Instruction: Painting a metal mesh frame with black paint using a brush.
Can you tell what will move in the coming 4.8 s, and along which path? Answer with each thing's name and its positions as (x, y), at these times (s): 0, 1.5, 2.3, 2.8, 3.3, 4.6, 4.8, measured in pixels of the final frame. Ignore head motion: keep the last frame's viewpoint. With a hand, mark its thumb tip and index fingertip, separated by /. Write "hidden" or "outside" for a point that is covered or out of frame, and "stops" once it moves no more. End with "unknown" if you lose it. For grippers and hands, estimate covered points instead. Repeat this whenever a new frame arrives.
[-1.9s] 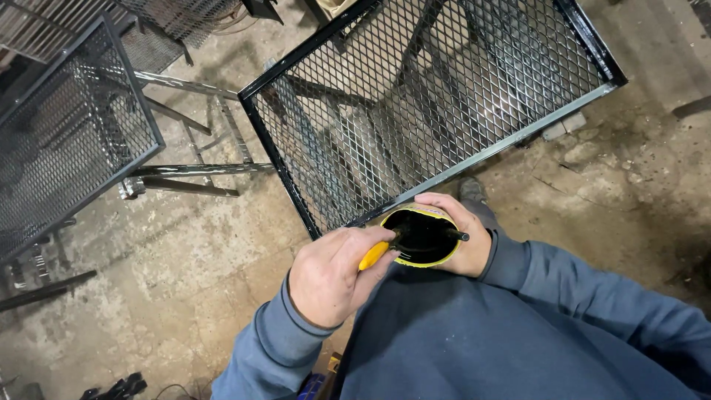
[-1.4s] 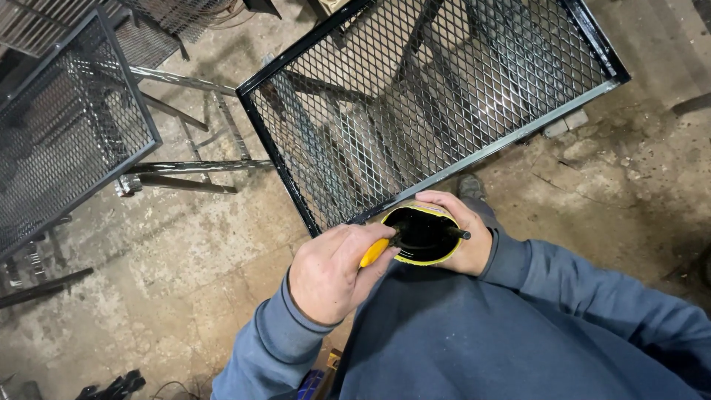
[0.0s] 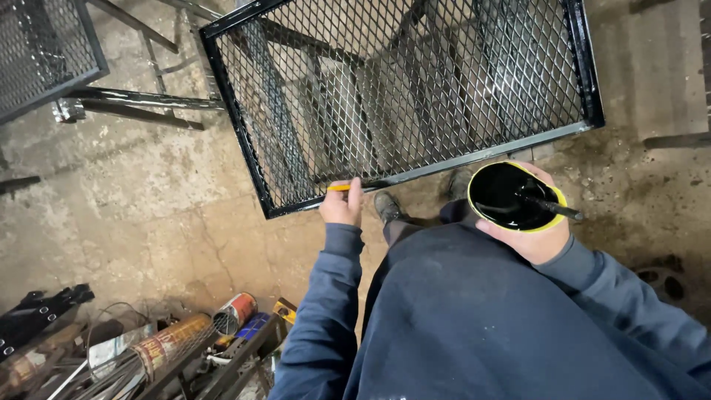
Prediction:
yellow-handled paintbrush: (353, 187) (354, 190) (334, 205) (392, 185) (349, 199) (380, 239) (440, 226)
yellow can of black paint with stirring rod: (517, 198) (522, 195) (528, 196) (529, 196) (530, 199) (533, 192) (536, 191)
left hand: (359, 180)/(354, 184) (355, 191)/(354, 185) (332, 205)/(325, 200) (396, 184)/(390, 181) (356, 189)/(349, 194) (376, 238)/(373, 235) (437, 231)/(437, 222)
right hand: (479, 226)/(510, 166) (485, 224)/(514, 167) (491, 224)/(514, 173) (493, 224)/(519, 171) (495, 228)/(520, 165) (494, 222)/(518, 162) (497, 221)/(521, 159)

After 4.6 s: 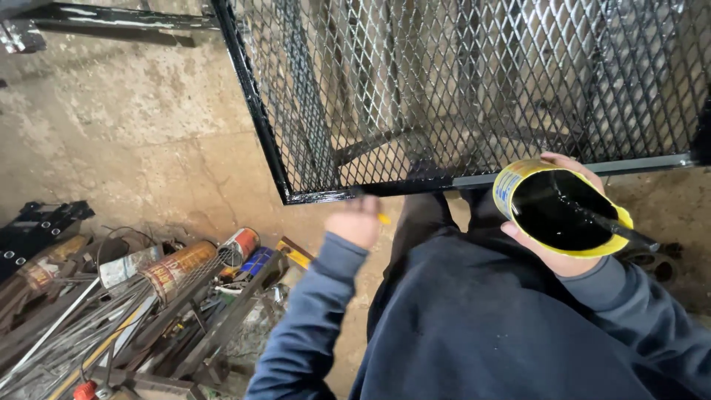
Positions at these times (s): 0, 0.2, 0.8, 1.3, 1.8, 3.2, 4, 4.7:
yellow-handled paintbrush: (375, 211) (443, 210) (283, 195) (460, 308) (506, 296) (425, 117) (432, 142) (358, 147)
yellow can of black paint with stirring rod: (559, 208) (563, 206) (549, 209) (507, 216) (509, 228) (593, 236) (597, 229) (602, 228)
left hand: (372, 209)/(368, 206) (438, 214)/(440, 204) (289, 196)/(284, 191) (456, 313)/(459, 298) (508, 301)/(521, 288) (434, 113)/(428, 118) (432, 144)/(431, 135) (365, 150)/(361, 141)
right hand: (503, 229)/(551, 170) (507, 228)/(555, 164) (498, 230)/(550, 167) (481, 238)/(520, 172) (485, 246)/(533, 182) (535, 241)/(608, 205) (536, 239)/(611, 197) (541, 237)/(613, 194)

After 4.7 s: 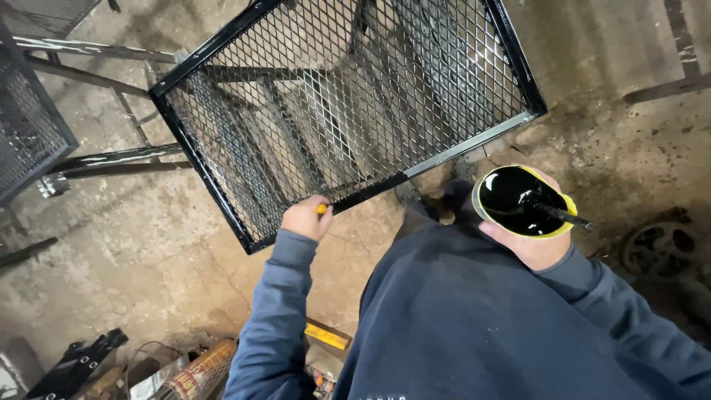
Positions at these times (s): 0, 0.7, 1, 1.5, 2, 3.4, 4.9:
yellow-handled paintbrush: (324, 208) (353, 201) (370, 191) (357, 209) (352, 229) (320, 240) (465, 224)
yellow can of black paint with stirring rod: (523, 201) (525, 200) (520, 197) (508, 196) (498, 197) (503, 185) (473, 199)
left hand: (331, 208)/(326, 203) (355, 202)/(353, 196) (375, 196)/(372, 186) (360, 208)/(361, 206) (354, 227)/(354, 225) (324, 238)/(323, 235) (473, 236)/(471, 211)
right hand: (483, 227)/(516, 172) (485, 227)/(520, 170) (482, 223)/(513, 164) (472, 226)/(494, 162) (466, 231)/(482, 159) (476, 221)/(486, 155) (461, 225)/(476, 158)

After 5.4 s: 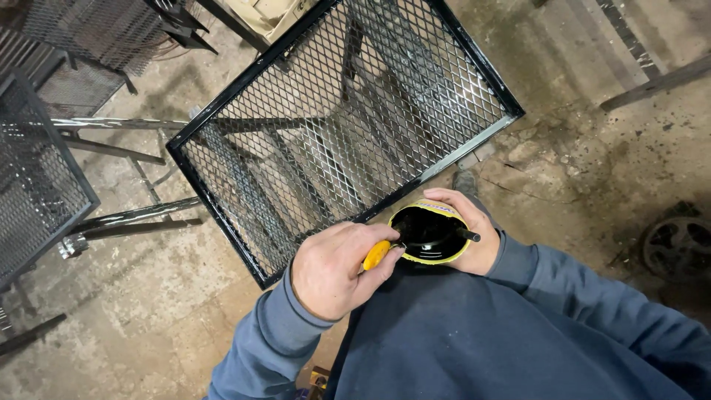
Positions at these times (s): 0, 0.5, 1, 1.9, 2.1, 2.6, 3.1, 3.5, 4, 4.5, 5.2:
yellow-handled paintbrush: (390, 244) (304, 236) (351, 214) (407, 187) (417, 168) (370, 216) (408, 202) (383, 213) (363, 253) (340, 271) (400, 236)
yellow can of black paint with stirring rod: (429, 231) (464, 214) (486, 217) (511, 237) (521, 243) (523, 250) (528, 252) (520, 244) (490, 230) (484, 222) (493, 221)
left hand: (399, 257)/(392, 235) (282, 237)/(293, 227) (349, 219)/(350, 210) (412, 196)/(399, 192) (429, 175)/(421, 169) (374, 216)/(370, 211) (414, 203)/(409, 196) (384, 210)/(385, 209) (364, 251)/(364, 250) (343, 268)/(344, 268) (410, 238)/(403, 230)
right hand: (420, 256)/(425, 195) (439, 244)/(458, 183) (463, 248)/(477, 186) (479, 262)/(508, 209) (485, 265)/(520, 216) (489, 270)/(528, 219) (491, 272)/(531, 221) (479, 262)/(517, 210) (473, 228)/(482, 193) (462, 229)/(470, 187) (464, 246)/(482, 185)

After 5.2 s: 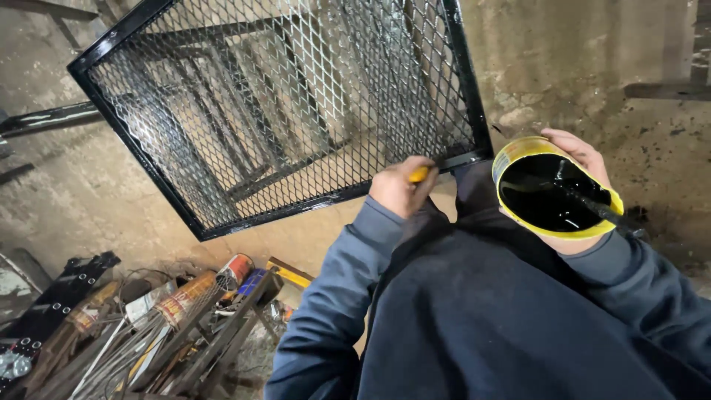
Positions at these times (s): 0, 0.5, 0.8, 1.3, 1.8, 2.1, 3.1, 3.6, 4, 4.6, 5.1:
yellow-handled paintbrush: (422, 172) (287, 198) (311, 189) (539, 280) (551, 266) (547, 264) (476, 111) (462, 113) (462, 114) (457, 130) (425, 149)
yellow can of black paint with stirring rod: (554, 190) (565, 185) (535, 187) (520, 193) (523, 199) (520, 199) (658, 228) (645, 222) (651, 219) (657, 223) (650, 222)
left hand: (433, 177)/(427, 166) (291, 197)/(286, 193) (314, 197)/(301, 180) (536, 292)/(559, 273) (542, 279)/(571, 258) (540, 276)/(568, 254) (475, 116)/(478, 103) (459, 120)/(462, 108) (463, 119)/(467, 110) (455, 133)/(460, 123) (427, 153)/(427, 142)
right hand: (503, 209)/(558, 140) (511, 207)/(575, 138) (501, 209)/(553, 135) (498, 211)/(547, 148) (507, 213)/(558, 153) (503, 214)/(556, 154) (590, 234)/(679, 197) (587, 229)/(671, 194) (587, 224)/(673, 187) (594, 227)/(679, 188) (586, 228)/(671, 188)

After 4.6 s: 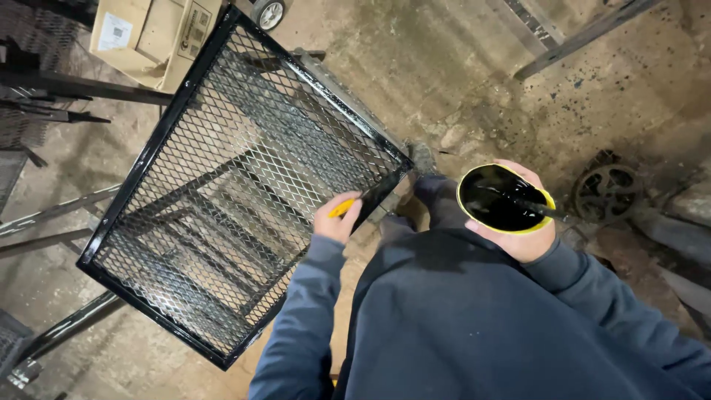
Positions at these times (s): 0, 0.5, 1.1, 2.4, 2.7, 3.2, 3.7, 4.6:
yellow-handled paintbrush: (358, 200) (346, 224) (392, 190) (370, 262) (356, 269) (368, 259) (369, 271) (355, 295)
yellow can of black paint with stirring rod: (505, 199) (498, 202) (496, 195) (480, 195) (479, 192) (473, 193) (469, 192) (466, 174)
left hand: (358, 203)/(357, 194) (349, 227)/(346, 219) (402, 189)/(392, 187) (373, 255)/(374, 256) (357, 262)/(358, 263) (368, 250)/(370, 260) (369, 266)/(373, 266) (357, 290)/(358, 290)
right hand: (470, 225)/(499, 168) (464, 229)/(491, 172) (465, 225)/(485, 165) (454, 232)/(457, 159) (454, 231)/(454, 158) (452, 233)/(444, 161) (453, 232)/(440, 171) (454, 210)/(433, 154)

